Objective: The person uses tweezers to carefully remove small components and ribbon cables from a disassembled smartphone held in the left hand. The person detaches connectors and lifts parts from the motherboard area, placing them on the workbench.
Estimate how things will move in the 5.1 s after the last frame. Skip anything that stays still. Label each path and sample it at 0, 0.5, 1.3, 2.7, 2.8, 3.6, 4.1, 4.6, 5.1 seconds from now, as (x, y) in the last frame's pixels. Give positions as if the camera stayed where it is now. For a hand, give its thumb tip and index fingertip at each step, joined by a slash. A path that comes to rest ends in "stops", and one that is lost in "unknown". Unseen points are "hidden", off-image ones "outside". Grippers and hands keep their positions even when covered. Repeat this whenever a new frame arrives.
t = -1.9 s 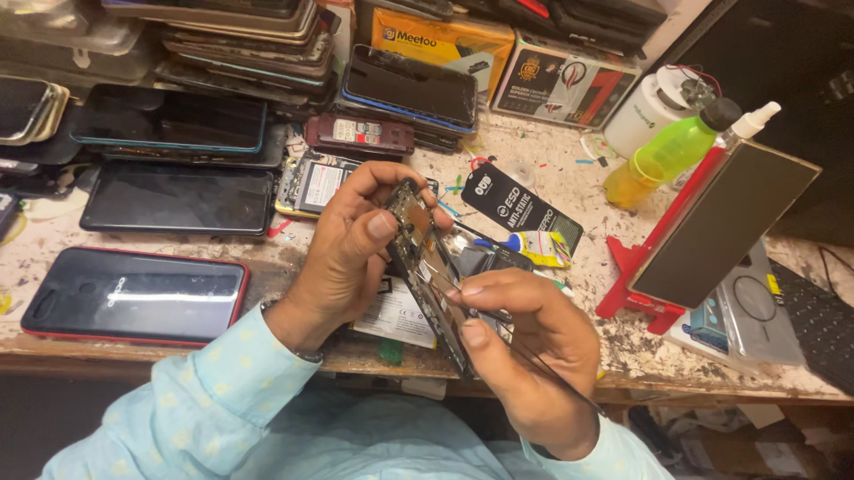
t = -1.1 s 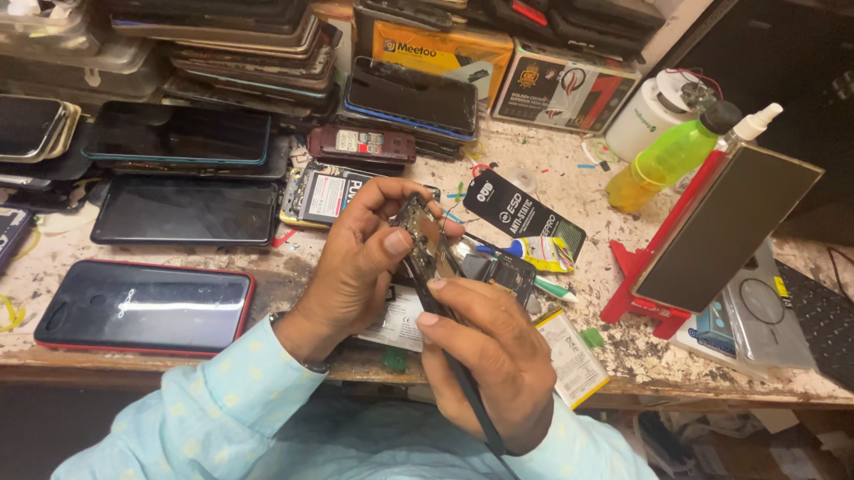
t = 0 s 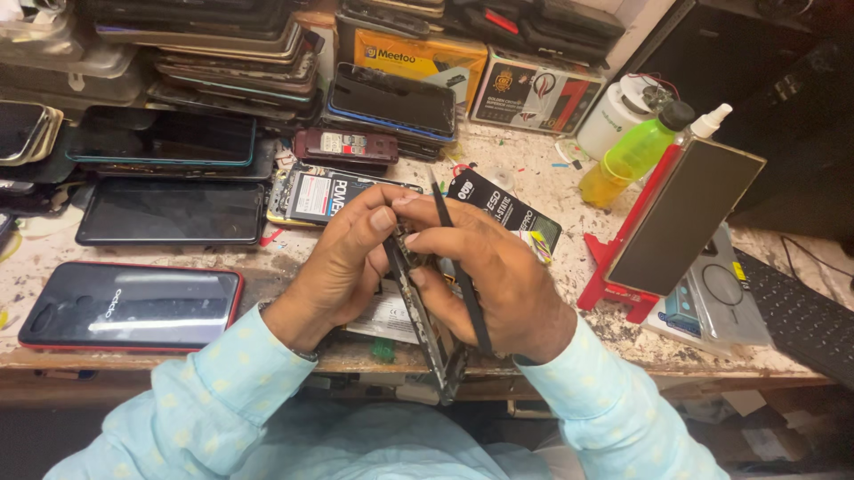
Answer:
disassembled phone chassis with orange ribbon cables: (424, 313) (423, 298) (384, 288) (391, 335) (396, 339) (418, 361) (427, 360) (446, 371) (457, 425)
black tweezers: (459, 267) (498, 243) (633, 337) (546, 342) (543, 344) (535, 340) (542, 389) (545, 390) (537, 410)
small motherboard with copper shield: (404, 235) (441, 202) (571, 291) hidden hidden hidden (554, 318) stops
tiny gold flex strip: hidden hidden (491, 338) (491, 338) (491, 338) (503, 325) (483, 402) (493, 397) (488, 422)
left hand: (383, 212)/(412, 201) (388, 208)/(416, 201) (320, 179)/(413, 188) (306, 249)/(396, 243) (316, 256)/(403, 250) (339, 280)/(412, 273) (346, 299)/(409, 282) (415, 337)/(415, 301) (425, 407)/(442, 371)
right hand: (415, 272)/(415, 239) (469, 209)/(470, 196) (599, 304)/(605, 291) (506, 338)/(523, 324) (504, 338)/(521, 324) (506, 321)/(513, 312) (489, 380)/(489, 367) (497, 376)/(499, 368) (491, 401)/(494, 385)

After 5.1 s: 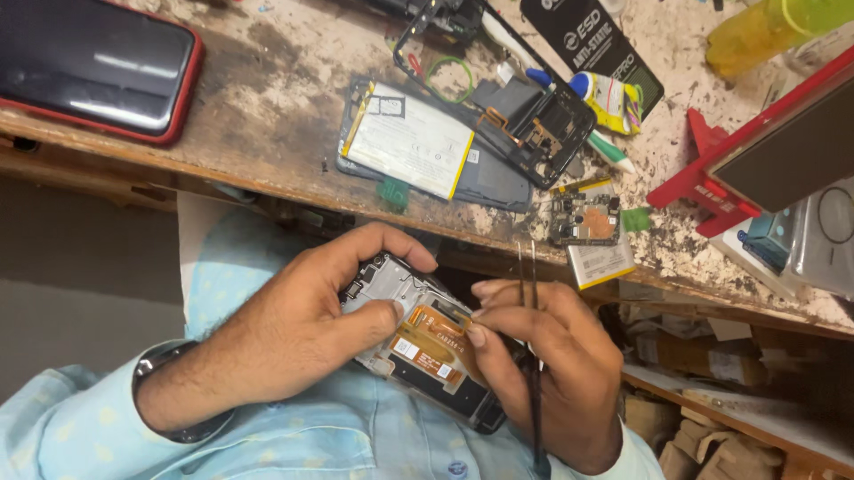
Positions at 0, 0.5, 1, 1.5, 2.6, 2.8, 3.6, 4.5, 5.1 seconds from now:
black tweezers: (532, 360) (509, 357) (508, 357) (506, 356) (499, 358) (499, 358) (500, 357) (498, 356) (504, 352)
tiny gold flex strip: (463, 313) (451, 315) (454, 313) (453, 314) (446, 316) (447, 316) (448, 314) (444, 314) (441, 310)
left hand: (388, 315)/(422, 269) (395, 328)/(418, 285) (407, 331)/(423, 287) (397, 328)/(418, 287) (404, 323)/(415, 292) stops
right hand: (476, 328)/(485, 313) (459, 337)/(470, 318) (461, 336)/(472, 314) (459, 335)/(473, 315) (455, 343)/(465, 312) (455, 343)/(464, 312) (456, 341)/(465, 310) (454, 342)/(462, 313) (452, 334)/(462, 304)

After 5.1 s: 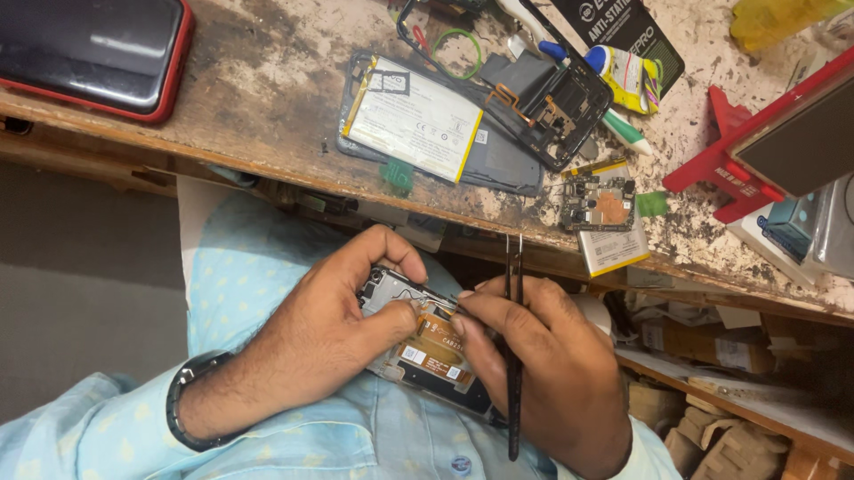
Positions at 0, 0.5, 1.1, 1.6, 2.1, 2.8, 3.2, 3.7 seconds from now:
disassembled phone chassis with orange ribbon cables: (427, 340) (427, 341) (426, 341) (451, 313) (452, 307) (441, 308) (442, 302) (435, 292)
black tweezers: (514, 348) (510, 347) (509, 348) (562, 330) (560, 328) (554, 330) (550, 334) (547, 323)
tiny gold flex strip: (447, 301) (446, 301) (444, 301) (483, 261) (480, 257) (471, 260) (467, 259) hidden
left hand: (407, 316)/(415, 283) (407, 316)/(414, 282) (408, 320)/(416, 286) (431, 268)/(443, 217) (422, 260)/(436, 213) (420, 264)/(432, 209) (414, 268)/(427, 211) (424, 257)/(435, 168)
right hand: (459, 328)/(470, 298) (464, 327)/(466, 296) (462, 330)/(466, 300) (492, 302)/(506, 267) (490, 302)/(505, 266) (484, 301)/(501, 264) (481, 301)/(498, 263) (481, 291)/(498, 267)

